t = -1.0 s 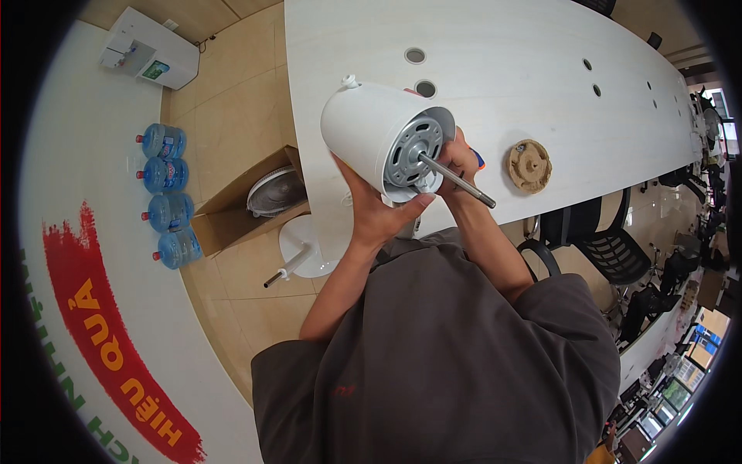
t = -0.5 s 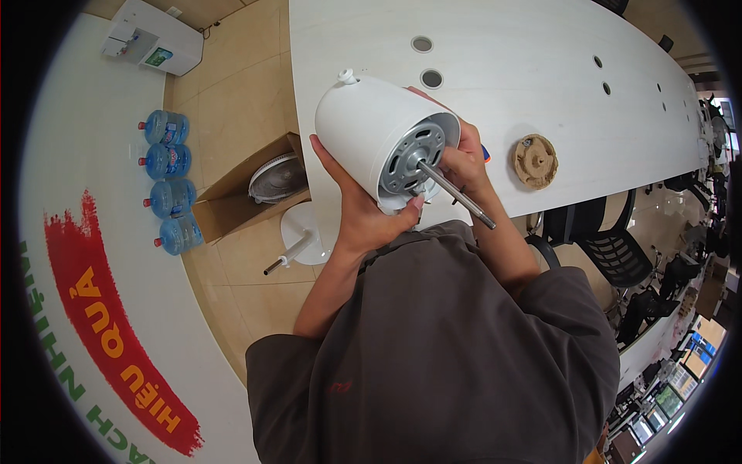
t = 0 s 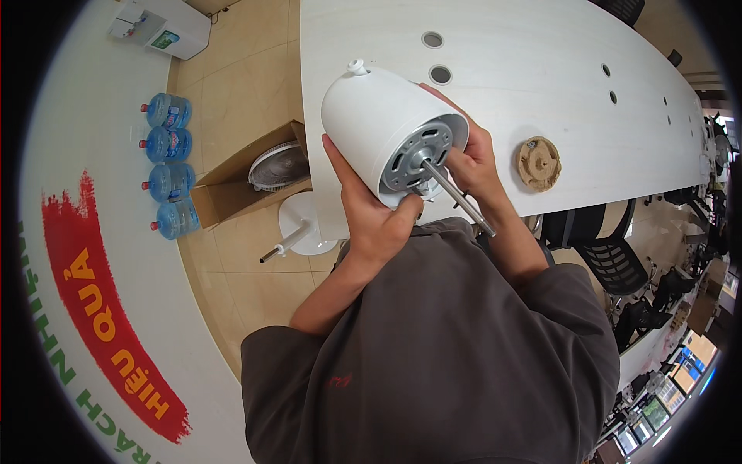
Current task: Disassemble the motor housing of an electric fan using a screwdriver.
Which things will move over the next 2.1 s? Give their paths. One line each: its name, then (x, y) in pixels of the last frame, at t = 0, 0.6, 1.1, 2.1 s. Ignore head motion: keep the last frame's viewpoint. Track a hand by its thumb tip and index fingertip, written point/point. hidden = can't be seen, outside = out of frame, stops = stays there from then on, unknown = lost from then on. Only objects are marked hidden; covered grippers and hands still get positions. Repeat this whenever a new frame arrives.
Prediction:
white fan motor housing with shaft: (393, 132) (390, 132) (367, 142) (386, 125)
left hand: (413, 192)/(326, 132) (400, 198)/(331, 134) (381, 202)/(353, 158) (384, 182)/(338, 85)
right hand: (445, 154)/(422, 91) (432, 161)/(422, 102) (400, 227)/(401, 130) (414, 182)/(406, 128)

